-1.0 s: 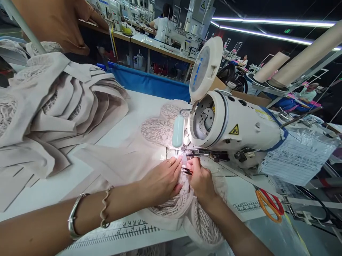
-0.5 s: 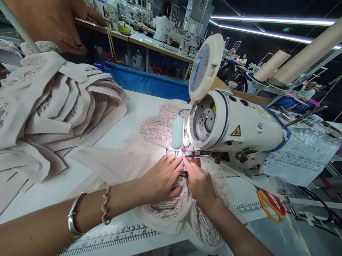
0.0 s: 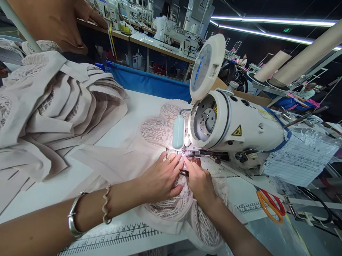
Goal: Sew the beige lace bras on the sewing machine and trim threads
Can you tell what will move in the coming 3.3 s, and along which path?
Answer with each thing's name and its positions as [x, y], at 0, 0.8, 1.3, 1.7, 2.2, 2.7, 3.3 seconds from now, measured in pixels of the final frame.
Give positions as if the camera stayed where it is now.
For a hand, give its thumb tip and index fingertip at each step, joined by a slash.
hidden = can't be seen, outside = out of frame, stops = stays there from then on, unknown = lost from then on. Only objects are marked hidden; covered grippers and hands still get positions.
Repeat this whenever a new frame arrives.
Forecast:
black and orange thread snips: [185, 173] [189, 170] [187, 164] [196, 198] [193, 176] [193, 171] [197, 166]
beige lace bra: [188, 198] [187, 193] [183, 188] [182, 193] [184, 186] [185, 181] [188, 176]
left hand: [183, 184]/[182, 164] [174, 180]/[183, 174] unknown
right hand: [191, 168]/[184, 157] [196, 169]/[184, 159] [192, 162]/[184, 162] [194, 185]/[195, 197] [200, 175]/[184, 159] [197, 169]/[183, 158] [199, 164]/[189, 159]

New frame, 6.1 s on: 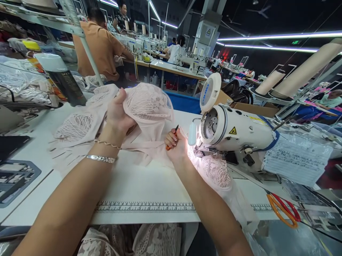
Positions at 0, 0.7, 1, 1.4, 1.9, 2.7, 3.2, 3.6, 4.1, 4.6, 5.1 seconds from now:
black and orange thread snips: [173, 137] [194, 230] outside outside [223, 248] outside outside outside outside outside outside
beige lace bra: [145, 110] [162, 230] outside outside outside outside outside outside outside outside outside
right hand: [175, 127]/[175, 134] [182, 229]/[184, 243] outside outside outside outside outside outside outside outside outside

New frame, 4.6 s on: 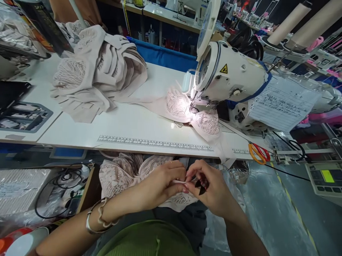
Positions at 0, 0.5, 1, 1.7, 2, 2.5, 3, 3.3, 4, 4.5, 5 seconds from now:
black and orange thread snips: [201, 186] [220, 177] [216, 174] [220, 168] [230, 167] [226, 166] [227, 165] [243, 159] [218, 166] [211, 163] [255, 183]
beige lace bra: [174, 193] [175, 187] [176, 186] [180, 184] [182, 184] [186, 180] [187, 181] [187, 178] [186, 180] [187, 181] [179, 177]
left hand: [188, 188]/[186, 188] [185, 174]/[177, 184] [187, 176]/[177, 186] [191, 173]/[177, 180] [197, 172]/[184, 180] [207, 174]/[204, 172] [213, 166]/[208, 172] [213, 163]/[204, 168] [207, 168]/[203, 172] [205, 165]/[199, 161] [174, 167]/[174, 171]
right hand: [187, 184]/[189, 177] [195, 180]/[202, 173] [200, 171]/[203, 177] [202, 164]/[203, 164] [210, 165]/[213, 171] [208, 163]/[213, 168] [210, 162]/[210, 165] [230, 153]/[220, 163] [203, 164]/[207, 166] [201, 160]/[204, 167] [241, 172]/[236, 179]

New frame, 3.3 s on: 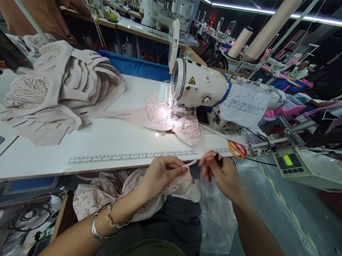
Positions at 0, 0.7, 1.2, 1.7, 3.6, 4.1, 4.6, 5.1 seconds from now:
black and orange thread snips: [218, 159] [198, 170] [192, 167] [230, 180] [169, 172] [190, 123] [187, 124] [183, 130]
beige lace bra: [172, 187] [171, 189] [173, 190] [164, 188] [138, 194] [147, 178] stops
left hand: [193, 168]/[187, 173] [188, 173]/[186, 178] [187, 171]/[182, 168] [158, 177]/[159, 182] unknown
right hand: [206, 155]/[201, 166] [184, 170]/[190, 171] [182, 166]/[187, 172] [218, 171]/[215, 178] [165, 171]/[167, 176] [186, 124]/[185, 121] [186, 124]/[183, 123] [188, 129]/[173, 123]

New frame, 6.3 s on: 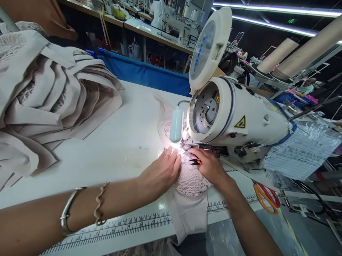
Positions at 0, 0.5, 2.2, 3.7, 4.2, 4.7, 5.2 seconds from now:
black and orange thread snips: [196, 161] [192, 165] [194, 170] [194, 171] [194, 172] [197, 175] [196, 171]
beige lace bra: [181, 160] [179, 159] [163, 157] [162, 158] [161, 154] [157, 149] [156, 143]
left hand: [172, 167]/[176, 161] [171, 159]/[181, 158] [176, 157]/[177, 162] [167, 160]/[172, 164] [175, 162]/[175, 158] [173, 167]/[180, 167] [167, 157]/[180, 159]
right hand: [198, 159]/[187, 154] [199, 161]/[183, 152] [196, 159]/[182, 159] [197, 159]/[184, 161] [197, 160]/[182, 160] [189, 164]/[186, 170] [196, 160]/[185, 163]

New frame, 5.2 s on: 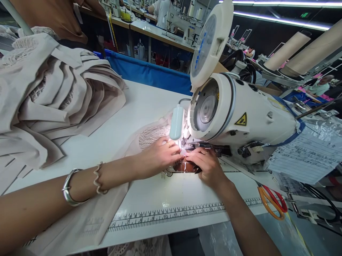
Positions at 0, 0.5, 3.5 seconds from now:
black and orange thread snips: [197, 170] [196, 167] [176, 203]
beige lace bra: [157, 141] [157, 136] [151, 138]
beige lace bra: [17, 75] [17, 75] [149, 205]
left hand: [168, 155]/[181, 158] [165, 147]/[181, 153] [149, 242]/[147, 225]
right hand: [197, 158]/[186, 162] [203, 160]/[189, 162] [158, 200]/[170, 207]

